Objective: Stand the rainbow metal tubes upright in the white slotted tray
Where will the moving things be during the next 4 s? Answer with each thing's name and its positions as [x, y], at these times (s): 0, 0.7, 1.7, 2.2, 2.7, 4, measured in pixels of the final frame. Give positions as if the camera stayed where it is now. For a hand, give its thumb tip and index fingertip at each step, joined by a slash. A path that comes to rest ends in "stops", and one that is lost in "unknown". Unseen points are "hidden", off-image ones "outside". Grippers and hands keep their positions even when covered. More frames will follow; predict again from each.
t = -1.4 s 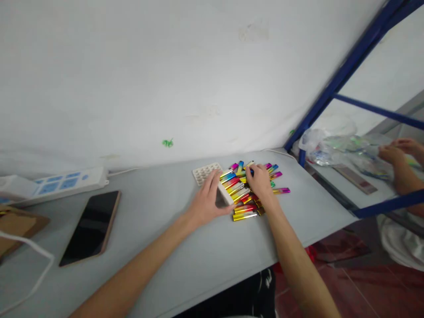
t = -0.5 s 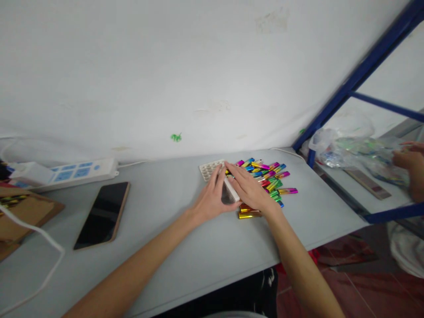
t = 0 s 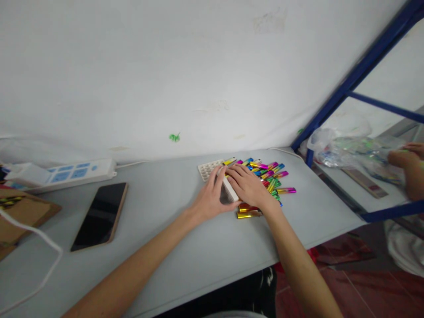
right hand: [229, 180]/[221, 173] [245, 170]/[237, 167] [234, 177]/[224, 168] [230, 181]/[224, 170] [244, 173]/[238, 165] [249, 168]/[243, 162]

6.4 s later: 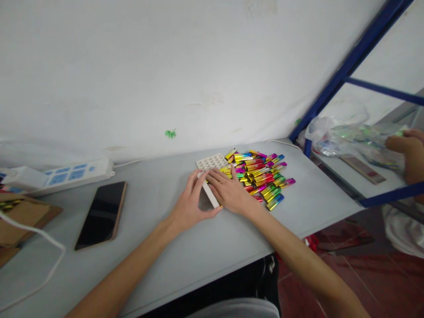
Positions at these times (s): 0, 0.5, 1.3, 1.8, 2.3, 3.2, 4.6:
white slotted tray: [209, 192] [205, 193] [182, 192] [166, 165] [176, 167] [188, 172] [195, 177]
white slotted tray: [211, 163] [211, 163] [211, 163] [205, 164] [184, 187] [190, 192] [198, 198]
bunch of rainbow metal tubes: [223, 180] [219, 185] [222, 194] [222, 195] [228, 188] [228, 188] hidden
left hand: [218, 206]/[210, 172] [213, 208]/[207, 172] [182, 208]/[178, 187] [167, 180]/[162, 169] [174, 183]/[172, 171] [184, 188]/[183, 179] [192, 194]/[190, 184]
right hand: [210, 188]/[203, 178] [213, 189]/[205, 177] [212, 184]/[209, 175] [203, 187]/[199, 178] [183, 221]/[177, 206] [238, 168]/[235, 165] [228, 164]/[230, 160]

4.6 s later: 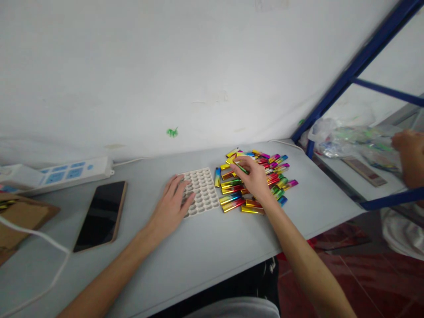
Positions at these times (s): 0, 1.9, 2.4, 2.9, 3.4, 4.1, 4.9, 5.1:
green and gold metal tube: [242, 168] [227, 168] [202, 162] stops
green and gold metal tube: hidden hidden hidden hidden hidden [237, 179] [223, 173] [223, 172]
left hand: [194, 194]/[192, 184] [194, 197]/[196, 186] [202, 203]/[206, 189] [201, 204]/[206, 191] [200, 204]/[206, 191] [199, 205]/[207, 190] [202, 211]/[206, 189] [202, 211]/[205, 190]
right hand: [232, 165]/[233, 161] [221, 169]/[217, 175] [200, 161]/[208, 170] [200, 169]/[205, 170] [204, 172]/[204, 165] [233, 185]/[230, 182] [219, 171]/[231, 178] [219, 167]/[227, 177]

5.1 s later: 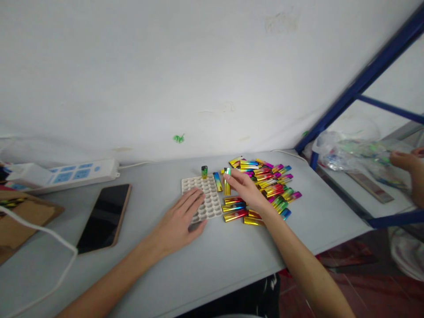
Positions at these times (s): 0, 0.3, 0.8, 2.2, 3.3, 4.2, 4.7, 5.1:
green and gold metal tube: [227, 180] [226, 179] [229, 178] [207, 175] stops
blue and gold metal tube: [217, 181] [217, 181] [217, 181] hidden [218, 181] [224, 174] [225, 171] [226, 179]
right hand: [223, 175]/[231, 185] [222, 175]/[222, 182] [221, 178]/[230, 190] [206, 175]/[212, 181] [218, 183]/[216, 175] [224, 169]/[221, 167] [217, 168]/[218, 179] [215, 175]/[222, 189]

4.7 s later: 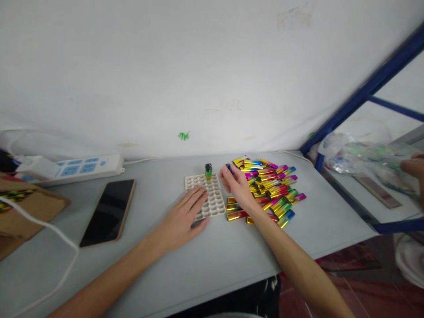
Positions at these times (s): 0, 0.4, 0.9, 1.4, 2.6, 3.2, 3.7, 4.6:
white slotted tray: [206, 204] [206, 204] [208, 214] [208, 208] [206, 204] stops
blue and gold metal tube: [229, 170] [230, 178] [223, 173] [215, 169] [203, 171] stops
magenta and gold metal tube: hidden hidden hidden hidden hidden hidden [249, 180] [230, 173]
left hand: [207, 217]/[212, 195] [207, 217]/[211, 195] [205, 224]/[213, 207] [206, 220]/[211, 200] stops
right hand: [222, 167]/[222, 178] [219, 174]/[226, 188] [218, 172]/[219, 178] [215, 169]/[214, 167] [223, 162]/[222, 158] [242, 172]/[241, 174] [245, 186]/[243, 182] [230, 167]/[226, 166]

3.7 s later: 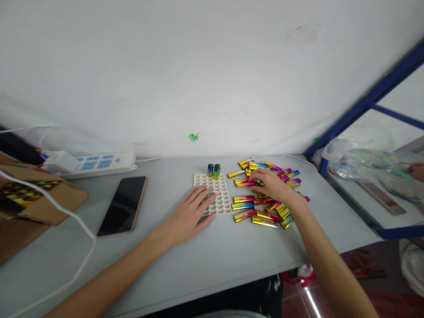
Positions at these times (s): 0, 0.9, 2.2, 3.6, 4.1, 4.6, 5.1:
magenta and gold metal tube: [254, 180] [238, 172] [232, 177] [223, 170] stops
right hand: [250, 186]/[247, 183] [237, 167]/[233, 166] [225, 178]/[226, 183] [222, 175]/[222, 173] [256, 176]/[254, 175] [251, 177]/[251, 177] [238, 173]/[234, 172]

